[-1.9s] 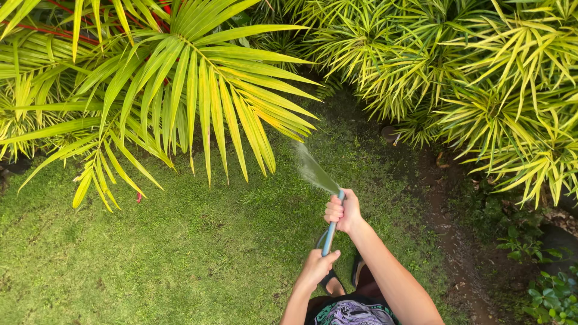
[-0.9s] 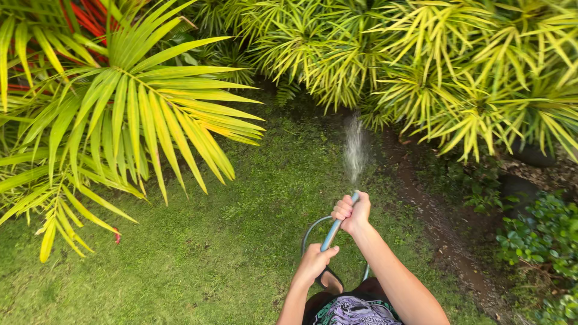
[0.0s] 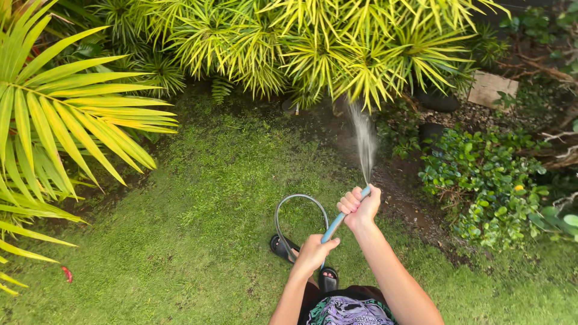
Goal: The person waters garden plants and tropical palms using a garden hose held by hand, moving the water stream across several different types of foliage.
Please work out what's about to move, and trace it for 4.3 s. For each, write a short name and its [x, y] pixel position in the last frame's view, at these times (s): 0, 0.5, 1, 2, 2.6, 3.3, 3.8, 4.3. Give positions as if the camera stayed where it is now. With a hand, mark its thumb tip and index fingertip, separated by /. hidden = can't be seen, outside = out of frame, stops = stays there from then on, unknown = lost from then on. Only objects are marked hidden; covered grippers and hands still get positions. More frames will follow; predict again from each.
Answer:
light blue garden hose: [335, 224] [349, 236] [371, 239] [382, 230] [362, 192] [384, 147] [411, 156] [455, 173]
left hand: [337, 240]/[326, 252] [353, 254]/[341, 265] [369, 257]/[355, 268] [379, 247]/[364, 255] [364, 209]/[350, 218] [381, 164]/[363, 169] [405, 176]/[389, 177] [445, 195]/[425, 194]
right hand: [370, 183]/[362, 199] [379, 190]/[376, 209] [416, 204]/[405, 221] [434, 189]/[418, 210] [405, 145]/[391, 168] [452, 114]/[425, 131] [486, 127]/[456, 141] [536, 139]/[504, 155]

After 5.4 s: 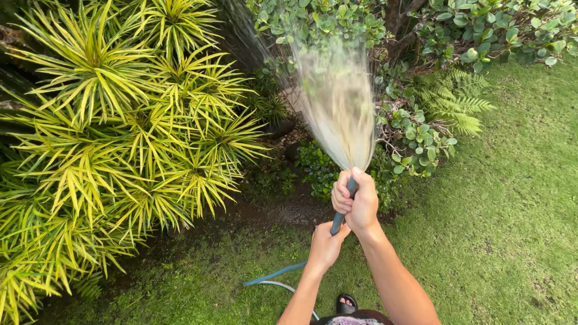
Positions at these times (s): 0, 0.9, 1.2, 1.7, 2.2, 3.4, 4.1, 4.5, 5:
light blue garden hose: [338, 221] [325, 236] [327, 237] [327, 243] [327, 249] [359, 250] [360, 248] [348, 249] [336, 245]
left hand: [349, 225]/[338, 241] [338, 246]/[327, 262] [340, 243]/[330, 258] [340, 250]/[331, 264] [339, 261]/[329, 276] [364, 267]/[351, 280] [364, 266]/[352, 279] [356, 268]/[347, 282] [345, 261]/[335, 277]
right hand: [357, 168]/[351, 195] [336, 179]/[332, 203] [341, 181]/[335, 208] [342, 191]/[335, 217] [339, 192]/[336, 217] [393, 199]/[387, 222] [391, 197]/[385, 219] [355, 195]/[358, 216] [349, 191]/[349, 210]

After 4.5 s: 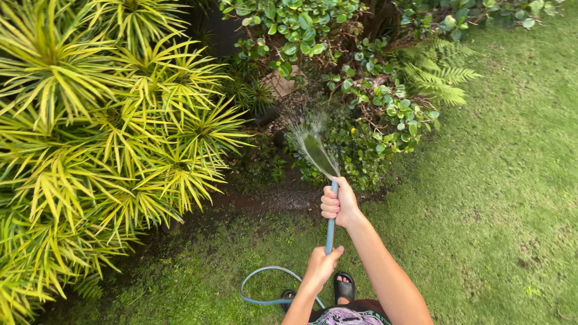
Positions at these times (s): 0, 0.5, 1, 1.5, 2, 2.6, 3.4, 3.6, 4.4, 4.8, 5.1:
light blue garden hose: [331, 230] [318, 228] [301, 235] [306, 234] [297, 237] [294, 239] [297, 243] [298, 242] [292, 242] [295, 240] [298, 237]
left hand: [341, 248]/[333, 262] [329, 242]/[320, 258] [318, 247]/[312, 259] [317, 247]/[310, 262] [312, 250]/[306, 265] [306, 252]/[301, 266] [311, 256]/[305, 270] [310, 254]/[302, 270] [307, 252]/[300, 268] stops
right hand: [334, 177]/[338, 197] [328, 173]/[328, 192] [286, 181]/[295, 200] [315, 177]/[316, 197] [291, 182]/[298, 201] [299, 181]/[301, 202] [295, 186]/[298, 208] [303, 184]/[304, 205] [289, 183]/[294, 205] [302, 182]/[302, 203] [313, 181]/[310, 201]

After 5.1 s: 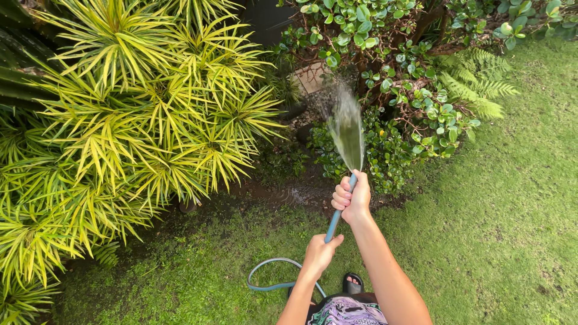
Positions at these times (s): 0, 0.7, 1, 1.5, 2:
light blue garden hose: [333, 223] [334, 224] [338, 226] [347, 232] [355, 237]
left hand: [341, 237]/[331, 250] [342, 237]/[333, 250] [346, 241]/[336, 254] [355, 244]/[345, 259] [361, 250]/[355, 265]
right hand: [356, 170]/[351, 189] [357, 171]/[352, 190] [355, 173]/[354, 193] [362, 178]/[362, 198] [376, 185]/[375, 205]

